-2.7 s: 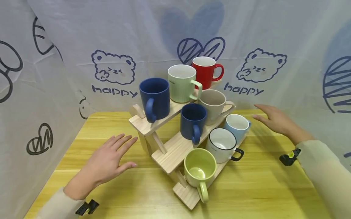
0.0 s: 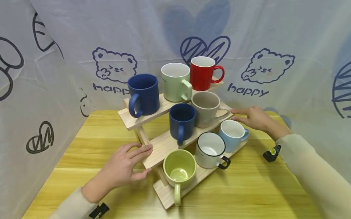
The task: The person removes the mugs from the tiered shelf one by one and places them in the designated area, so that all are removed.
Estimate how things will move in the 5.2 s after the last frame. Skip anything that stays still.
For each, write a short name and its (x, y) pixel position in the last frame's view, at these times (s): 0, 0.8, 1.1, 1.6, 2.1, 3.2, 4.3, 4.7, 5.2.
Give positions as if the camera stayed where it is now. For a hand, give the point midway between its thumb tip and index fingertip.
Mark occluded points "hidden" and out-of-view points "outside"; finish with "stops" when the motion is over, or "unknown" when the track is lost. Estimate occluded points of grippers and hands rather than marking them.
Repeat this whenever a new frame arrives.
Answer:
wooden tiered shelf: (186, 135) (180, 133) (177, 131) (174, 130) (174, 130) (165, 125) (159, 119) (156, 118) (156, 117)
red mug: (202, 74) (199, 74) (198, 73) (196, 73) (196, 73) (192, 72) (186, 72) stops
pale mint green mug: (176, 82) (171, 81) (169, 80) (167, 79) (166, 79) (160, 75) (154, 72) stops
left hand: (152, 156) (142, 151) (139, 149) (134, 146) (135, 143) (127, 134) (119, 122) (117, 118) (119, 118)
right hand: (227, 115) (218, 113) (214, 114) (213, 114) (212, 115) (206, 116) (198, 117) (195, 119) (194, 116)

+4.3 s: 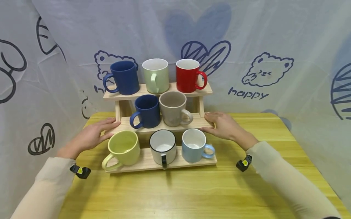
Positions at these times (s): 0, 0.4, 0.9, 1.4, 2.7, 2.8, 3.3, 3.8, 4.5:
right hand: (200, 121) (197, 123) (196, 121) (197, 120) (205, 89) (204, 86) (199, 80) (196, 78) (194, 78)

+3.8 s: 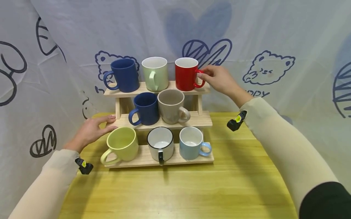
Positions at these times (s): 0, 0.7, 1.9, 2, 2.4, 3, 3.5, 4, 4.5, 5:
red mug: (186, 74) (187, 74) (193, 73) (195, 73) (206, 73) (219, 78) (229, 82) (232, 95) (229, 104) (225, 113)
right hand: (197, 77) (195, 78) (204, 75) (206, 74) (216, 76) (230, 82) (239, 87) (240, 99) (237, 108) (233, 116)

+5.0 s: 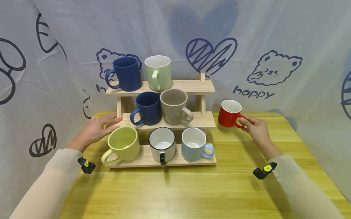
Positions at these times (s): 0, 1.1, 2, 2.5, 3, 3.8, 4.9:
red mug: (230, 114) (224, 122) (223, 124) stops
right hand: (236, 117) (230, 124) (234, 120) (231, 110) (211, 101) (179, 89) (155, 83)

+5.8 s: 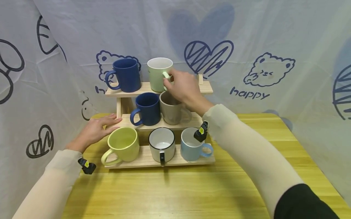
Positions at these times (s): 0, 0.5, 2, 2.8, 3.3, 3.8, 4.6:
pale mint green mug: (160, 75) (162, 75) (180, 71) (205, 73) (220, 76) (230, 82) (245, 95)
right hand: (165, 80) (170, 78) (194, 71) (219, 72) (234, 76) (244, 83) (257, 96)

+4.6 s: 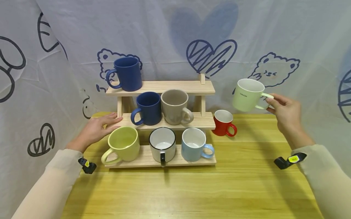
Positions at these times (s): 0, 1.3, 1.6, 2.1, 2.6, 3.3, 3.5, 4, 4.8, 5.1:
pale mint green mug: (248, 96) (246, 118) (244, 121) (242, 122) stops
right hand: (260, 97) (256, 121) (253, 123) (250, 125) (247, 126) (248, 127) (248, 125) (248, 118) (233, 108) (221, 104)

